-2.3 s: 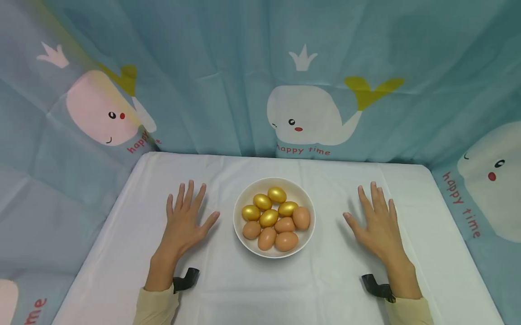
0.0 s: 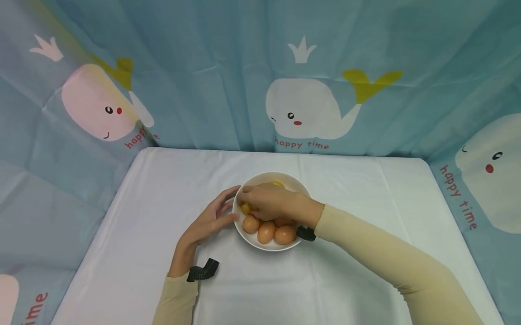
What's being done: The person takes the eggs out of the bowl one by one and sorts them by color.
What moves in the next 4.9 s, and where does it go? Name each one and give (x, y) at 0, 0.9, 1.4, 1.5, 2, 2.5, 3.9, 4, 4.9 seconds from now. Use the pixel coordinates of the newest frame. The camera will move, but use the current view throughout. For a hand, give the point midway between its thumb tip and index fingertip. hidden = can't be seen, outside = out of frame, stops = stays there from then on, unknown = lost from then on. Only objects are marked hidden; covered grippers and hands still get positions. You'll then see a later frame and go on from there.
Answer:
golden egg: (247, 208) (250, 206) (274, 194) (282, 192) (321, 178) (331, 189) (329, 193) stops
right hand: (239, 208) (243, 209) (268, 199) (274, 195) (316, 178) (325, 187) (325, 188) (323, 187) (272, 186)

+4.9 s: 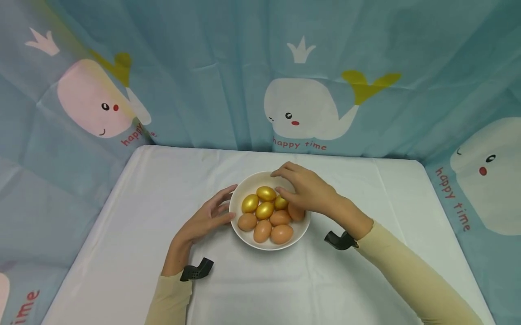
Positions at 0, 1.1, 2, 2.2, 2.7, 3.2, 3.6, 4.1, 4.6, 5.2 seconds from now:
golden egg: (266, 193) (263, 193) (268, 183) (277, 177) (307, 177) (335, 182) (342, 186) (345, 193) stops
right hand: (269, 185) (254, 197) (261, 187) (269, 181) (303, 176) (333, 180) (339, 184) (343, 189) (342, 193) (346, 189)

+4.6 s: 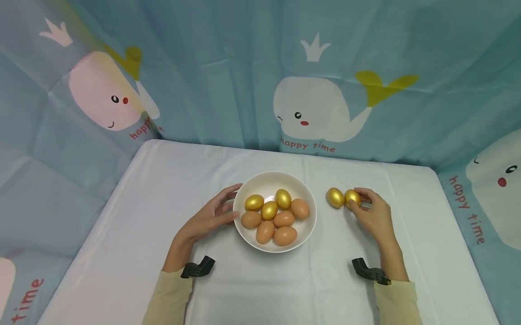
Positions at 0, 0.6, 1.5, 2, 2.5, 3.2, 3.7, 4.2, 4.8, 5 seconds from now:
right hand: (349, 197) (354, 194) (344, 181) (308, 176) (268, 190) (249, 196) (246, 201) (245, 206) (245, 206) (248, 202)

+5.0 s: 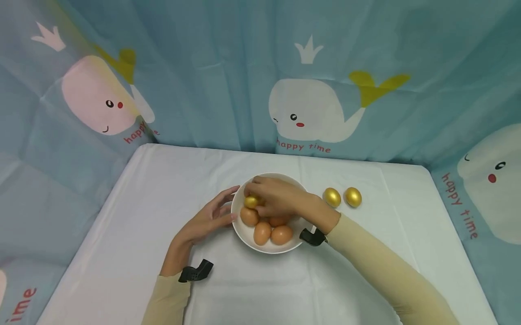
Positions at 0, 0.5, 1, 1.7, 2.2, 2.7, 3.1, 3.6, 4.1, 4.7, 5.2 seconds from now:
golden egg: (252, 200) (271, 190) (294, 185) (322, 186) (342, 186) (363, 184) (368, 186) (367, 193) (365, 196) stops
right hand: (246, 204) (265, 194) (288, 189) (319, 187) (340, 187) (361, 183) (366, 184) (367, 190) (364, 193) stops

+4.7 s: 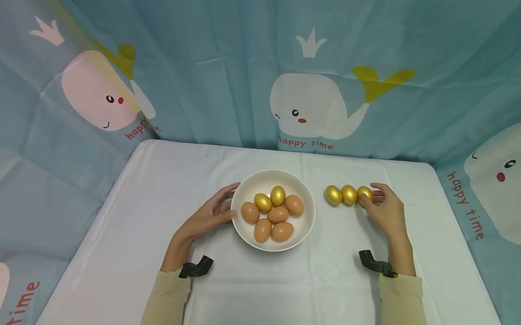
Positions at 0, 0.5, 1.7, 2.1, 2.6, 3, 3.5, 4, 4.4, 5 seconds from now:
right hand: (363, 190) (363, 191) (323, 178) (299, 176) (268, 187) (254, 195) (252, 205) (249, 208) (251, 206) (262, 206)

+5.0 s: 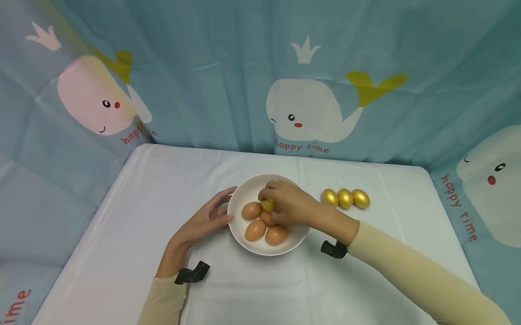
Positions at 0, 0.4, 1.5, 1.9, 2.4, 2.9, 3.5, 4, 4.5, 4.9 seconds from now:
golden egg: (268, 204) (272, 201) (347, 190) (359, 190) (378, 191) (379, 194) (376, 197) stops
right hand: (259, 210) (263, 205) (343, 191) (357, 189) (377, 189) (379, 192) (373, 196) (369, 199) stops

